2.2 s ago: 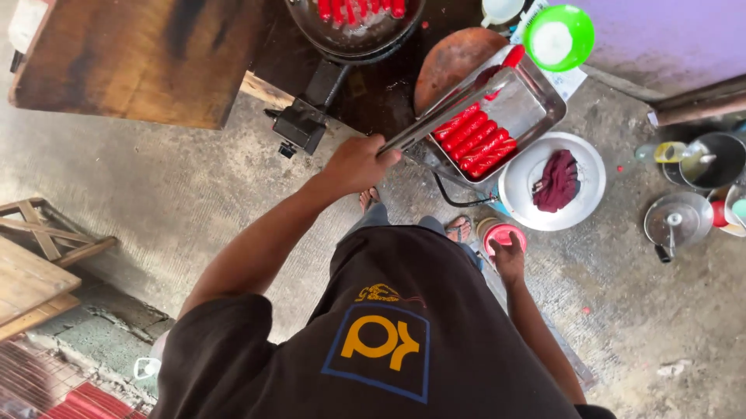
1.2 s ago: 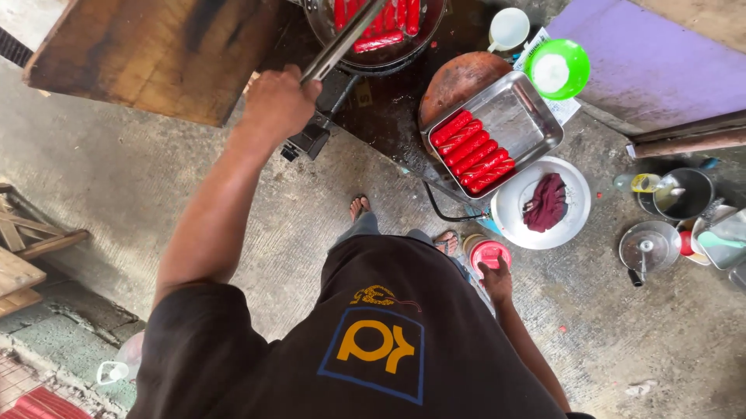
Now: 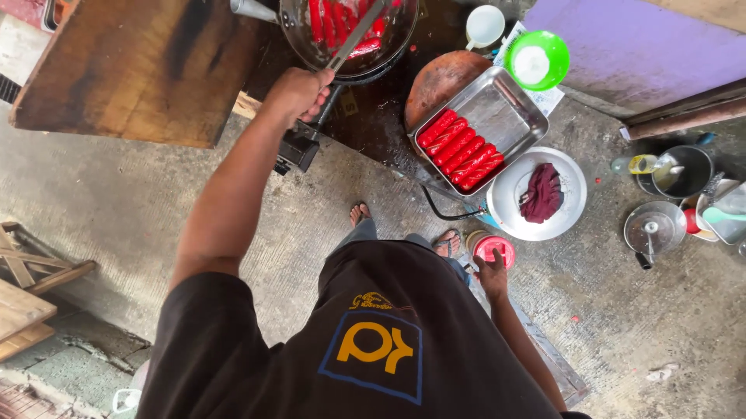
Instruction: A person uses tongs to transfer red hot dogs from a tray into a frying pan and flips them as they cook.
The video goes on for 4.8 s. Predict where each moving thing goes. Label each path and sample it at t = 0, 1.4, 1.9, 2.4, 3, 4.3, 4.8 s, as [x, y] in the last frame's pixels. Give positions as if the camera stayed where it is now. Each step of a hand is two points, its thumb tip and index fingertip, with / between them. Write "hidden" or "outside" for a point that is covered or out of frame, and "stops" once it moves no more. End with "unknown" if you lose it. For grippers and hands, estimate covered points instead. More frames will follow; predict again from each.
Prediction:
metal tongs: [356, 37] [291, 53] [317, 69] [326, 70] [340, 66] [361, 54] [311, 72]
left hand: [332, 73]/[325, 97] [287, 107]/[261, 110] [307, 128]/[294, 139] [323, 124]/[311, 134] [331, 119]/[308, 119] [325, 121]/[312, 124] [302, 124]/[281, 135]
right hand: [473, 269]/[472, 253] [488, 245]/[508, 238] [489, 242]/[510, 235] [493, 247]/[514, 239] [495, 244]/[518, 235] [501, 250]/[522, 245] [480, 246]/[501, 238]

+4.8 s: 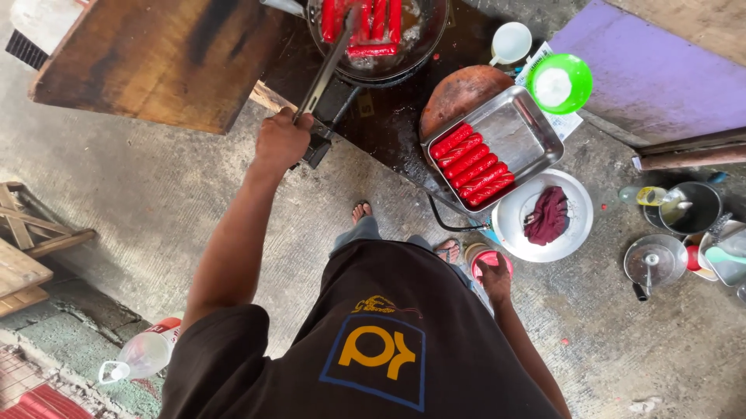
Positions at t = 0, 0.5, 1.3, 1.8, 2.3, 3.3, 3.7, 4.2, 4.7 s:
metal tongs: [326, 66] [283, 53] [315, 54] [344, 67] [296, 57] [341, 37] [325, 36] [337, 38] [347, 46]
red hot dog: [328, 20] [328, 20] [342, 18] [340, 29] stops
left hand: [312, 118]/[290, 126] [261, 99]/[243, 109] [300, 102]/[278, 107] [329, 112]/[312, 109] [288, 104]/[266, 113] [324, 73]/[307, 82] [316, 65]/[297, 74] [317, 69]/[303, 81] [328, 81]/[325, 104]

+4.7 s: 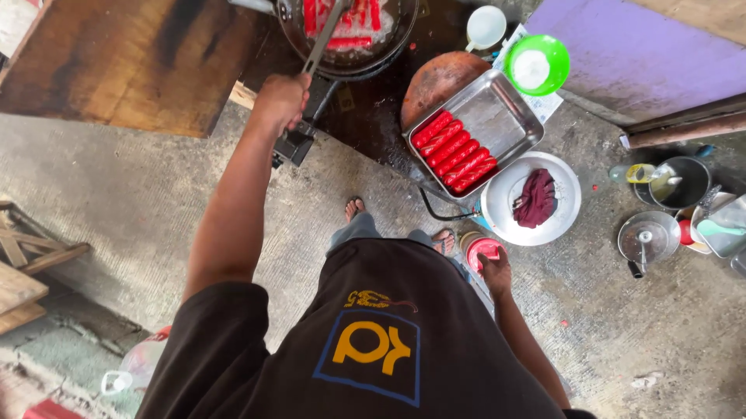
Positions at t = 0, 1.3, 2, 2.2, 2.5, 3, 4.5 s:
metal tongs: [324, 37] [309, 52] [321, 62] [326, 61] [300, 58] [310, 63] [286, 63]
left hand: [308, 75]/[306, 99] [291, 102]/[266, 104] [312, 112]/[292, 116] [315, 115]/[295, 117] [296, 114]/[276, 115] [303, 115]/[282, 121] [280, 109]/[258, 113]
right hand: [477, 254]/[491, 244] [478, 262]/[501, 256] [477, 249]/[498, 242] [478, 253]/[500, 245] [479, 247]/[501, 240] stops

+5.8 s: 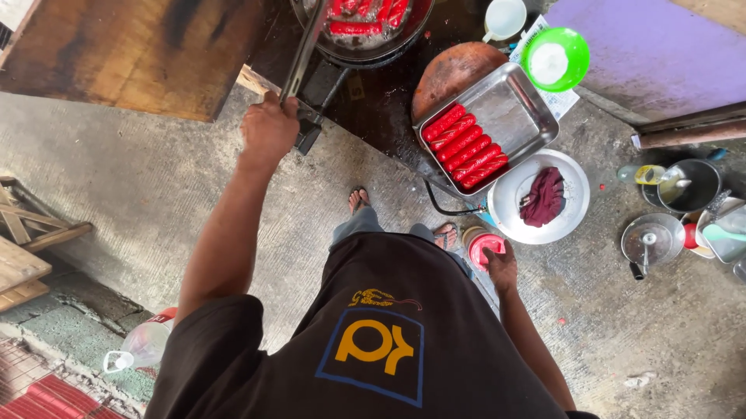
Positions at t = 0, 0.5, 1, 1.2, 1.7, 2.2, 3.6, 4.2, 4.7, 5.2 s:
metal tongs: [304, 51] [294, 56] [304, 55] [352, 36] [323, 39] [318, 50] [280, 42] [319, 49] [317, 51] [330, 51]
left hand: [294, 102]/[276, 110] [272, 98]/[251, 104] [268, 85]/[247, 107] [321, 80]/[314, 91] [308, 76]/[293, 87] [303, 104]/[282, 112] [269, 91]/[252, 102] [303, 101]/[286, 112] [301, 110]/[286, 111] [315, 110]/[296, 116]
right hand: [483, 243]/[506, 236] [483, 239]/[506, 233] [479, 251]/[492, 239] [474, 265]/[473, 250] [479, 256]/[498, 239] [485, 237]/[511, 230] [482, 249]/[506, 243] [489, 246]/[511, 241] [487, 247]/[510, 240] [481, 249]/[503, 243]

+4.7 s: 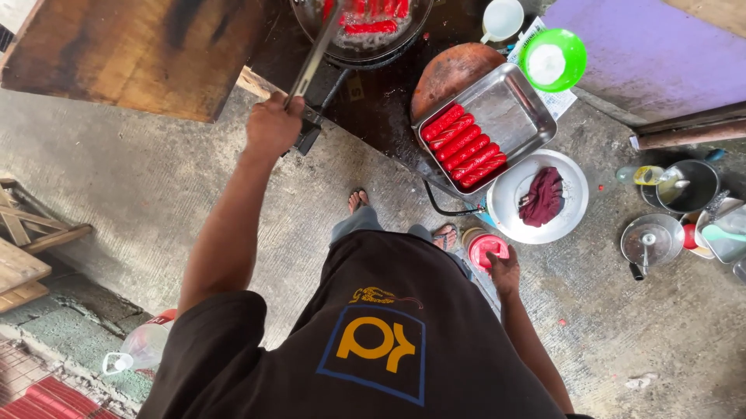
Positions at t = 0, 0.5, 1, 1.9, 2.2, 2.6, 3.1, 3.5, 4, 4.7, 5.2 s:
metal tongs: [316, 52] [328, 52] [307, 35] [306, 28] [305, 31] [311, 46] [315, 80] [316, 72] [319, 52] [325, 22] [303, 49]
left hand: [300, 111]/[285, 112] [314, 111]/[295, 117] [301, 63]/[292, 81] [290, 63]/[274, 77] [289, 55]/[272, 64] [290, 78]/[267, 88] [294, 117]/[271, 126] [285, 108]/[248, 111] [290, 97]/[257, 97] [320, 39]/[299, 46] [292, 97]/[268, 104]
right hand: [487, 247]/[509, 240] [481, 249]/[503, 243] [477, 254]/[497, 242] [490, 252]/[510, 246] [484, 250]/[502, 243] [482, 255]/[501, 247] [480, 242]/[502, 235] [480, 247]/[499, 239] [481, 252]/[500, 242] [476, 269]/[476, 251] [476, 252]/[498, 244]

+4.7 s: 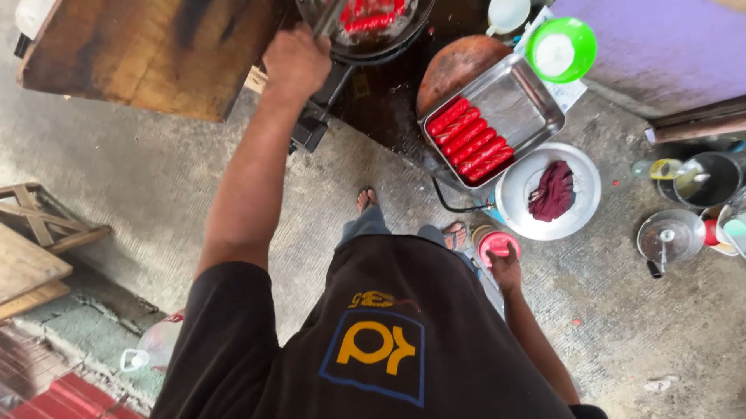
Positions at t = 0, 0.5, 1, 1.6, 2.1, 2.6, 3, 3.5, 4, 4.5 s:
metal tongs: [330, 17] [309, 45] [327, 46] [342, 49] [312, 52] [309, 54] [327, 54] [318, 58] [308, 63] [331, 50]
left hand: [325, 34]/[305, 42] [299, 93]/[276, 101] [316, 93]/[294, 100] [331, 97]/[312, 103] [304, 99]/[281, 105] [307, 102]/[283, 107] [321, 103]/[299, 110] [310, 106]/[287, 113] [299, 110]/[279, 120] [323, 98]/[305, 109]
right hand: [486, 267]/[486, 248] [486, 249]/[508, 241] [492, 237]/[514, 230] [490, 241]/[514, 234] [494, 241]/[515, 235] [495, 244]/[517, 238] [492, 243]/[516, 236] [489, 239]/[514, 232] [488, 245]/[510, 238] [494, 245]/[518, 239]

